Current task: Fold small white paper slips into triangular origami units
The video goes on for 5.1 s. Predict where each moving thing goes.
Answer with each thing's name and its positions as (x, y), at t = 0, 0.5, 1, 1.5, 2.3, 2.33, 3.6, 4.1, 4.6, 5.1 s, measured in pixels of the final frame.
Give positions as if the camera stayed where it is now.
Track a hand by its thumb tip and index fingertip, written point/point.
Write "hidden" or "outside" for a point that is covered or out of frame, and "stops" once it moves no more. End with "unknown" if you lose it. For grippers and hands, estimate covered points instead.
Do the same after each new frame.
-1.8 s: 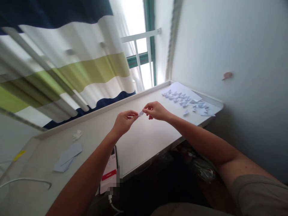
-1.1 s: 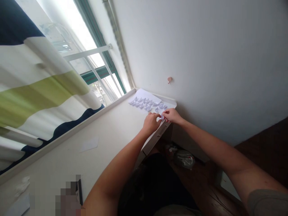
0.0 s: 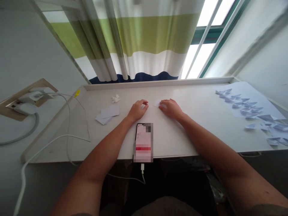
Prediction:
white paper slip: (158, 103) (155, 107) (161, 108) (162, 100) (164, 105) (164, 105) (163, 102) (157, 103) (162, 108) (164, 113)
left hand: (147, 106)/(148, 104) (152, 108)/(152, 101) (157, 109)/(156, 103) (162, 100)/(157, 102) (163, 106)/(160, 98) (163, 106)/(160, 99) (163, 102)/(157, 99) (162, 100)/(156, 101) (167, 105)/(161, 109) (170, 109)/(164, 115)
right hand: (159, 107)/(158, 106) (159, 110)/(155, 105) (163, 109)/(166, 97) (166, 103)/(166, 101) (167, 105)/(164, 97) (166, 105)/(164, 98) (167, 100)/(167, 106) (165, 103)/(169, 109) (172, 99)/(168, 97) (163, 106)/(164, 110)

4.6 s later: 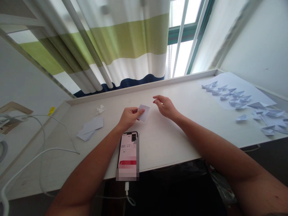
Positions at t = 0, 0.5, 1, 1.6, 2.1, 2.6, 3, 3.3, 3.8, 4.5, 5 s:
white paper slip: (143, 113) (145, 118) (149, 115) (142, 111) (142, 113) (143, 112) (144, 114) (145, 111) (146, 111) stops
left hand: (147, 109)/(144, 114) (150, 113)/(147, 120) (149, 112)/(149, 117) (143, 105)/(143, 109) (144, 105)/(143, 110) (145, 108)/(143, 109) (146, 109)/(145, 111) (140, 100)/(143, 110) (144, 105)/(144, 110) (145, 107)/(140, 109) (149, 110)/(145, 110)
right hand: (155, 101)/(151, 100) (143, 111)/(146, 114) (146, 107)/(148, 111) (145, 107)/(143, 106) (145, 109)/(144, 110) (143, 109)/(144, 107) (143, 110)/(144, 111) (144, 108)/(145, 108) (145, 107)/(147, 108) (144, 107)/(145, 109) (143, 108)/(145, 109)

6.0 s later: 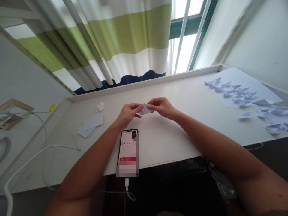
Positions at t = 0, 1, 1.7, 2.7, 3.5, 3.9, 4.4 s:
left hand: (146, 104)/(146, 107) (150, 107)/(145, 110) (150, 108)/(147, 112) (149, 110)/(146, 107) (143, 101)/(144, 107) (144, 102)/(145, 107) (145, 104)/(144, 108)
right hand: (144, 107)/(146, 108) (145, 105)/(146, 109) (146, 104)/(147, 108) (146, 104)/(148, 109) (144, 108)/(145, 105) (149, 98)/(149, 106) (145, 103)/(146, 108)

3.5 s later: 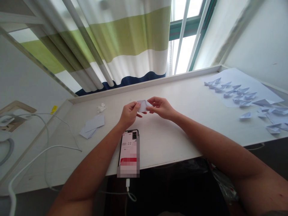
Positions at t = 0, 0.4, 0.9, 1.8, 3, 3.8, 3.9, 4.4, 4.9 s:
white paper slip: (144, 106) (147, 106) (146, 108) (146, 109) (145, 108) (147, 112) (147, 113) (147, 112) (146, 108)
left hand: (143, 102)/(144, 108) (145, 103)/(146, 108) (146, 105)/(144, 109) (146, 106)/(141, 102) (146, 108)/(143, 104) (148, 109)/(146, 108) (148, 108)/(147, 111) (148, 109)/(145, 111) (146, 104)/(144, 108)
right hand: (145, 109)/(145, 105) (149, 98)/(150, 107) (145, 104)/(147, 108) (146, 105)/(148, 112) (146, 106)/(145, 104) (144, 109)/(146, 111) (143, 111)/(147, 113) (145, 108)/(148, 112) (147, 101)/(146, 105)

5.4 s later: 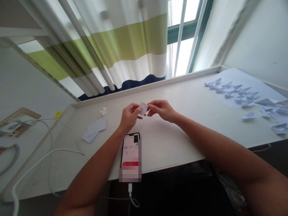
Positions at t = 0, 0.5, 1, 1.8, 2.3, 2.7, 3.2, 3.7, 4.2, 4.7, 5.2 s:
white paper slip: (144, 109) (146, 109) (144, 109) (145, 111) (145, 111) (146, 112) (150, 112) (148, 113) (146, 114) (143, 114) (143, 112)
left hand: (143, 106)/(142, 109) (146, 107)/(146, 110) (148, 107)/(142, 106) (141, 106)/(145, 111) (146, 107)/(147, 110) (147, 109)/(142, 110) (146, 110)/(146, 111) (148, 110)/(145, 111) (147, 110)/(144, 111) (144, 107)/(143, 110) (146, 106)/(144, 109)
right hand: (147, 105)/(145, 108) (150, 103)/(147, 108) (146, 107)/(149, 109) (152, 106)/(152, 108) (149, 105)/(150, 108) (146, 109)/(147, 111) (147, 108)/(148, 111) (147, 110)/(146, 112) (146, 110)/(146, 110) (144, 111)/(143, 111) (142, 112)/(145, 110)

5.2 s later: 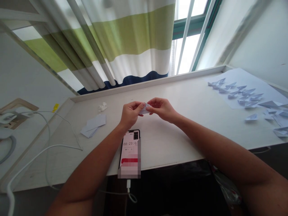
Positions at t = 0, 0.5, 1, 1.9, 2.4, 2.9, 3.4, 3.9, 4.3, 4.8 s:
left hand: (148, 103)/(145, 106) (146, 103)/(145, 106) (149, 105)/(147, 107) (147, 105)/(145, 110) (147, 105)/(144, 110) (149, 105)/(146, 108) (149, 106)/(147, 109) (146, 105)/(145, 108) (149, 106)/(146, 109) (153, 111)/(151, 109)
right hand: (144, 109)/(147, 107) (144, 108)/(147, 109) (145, 110)/(150, 112) (143, 110)/(148, 114) (143, 113)/(148, 109) (147, 116)/(146, 115) (147, 116)/(146, 117) (147, 110)/(143, 113) (146, 113)/(147, 115) (146, 110)/(149, 111)

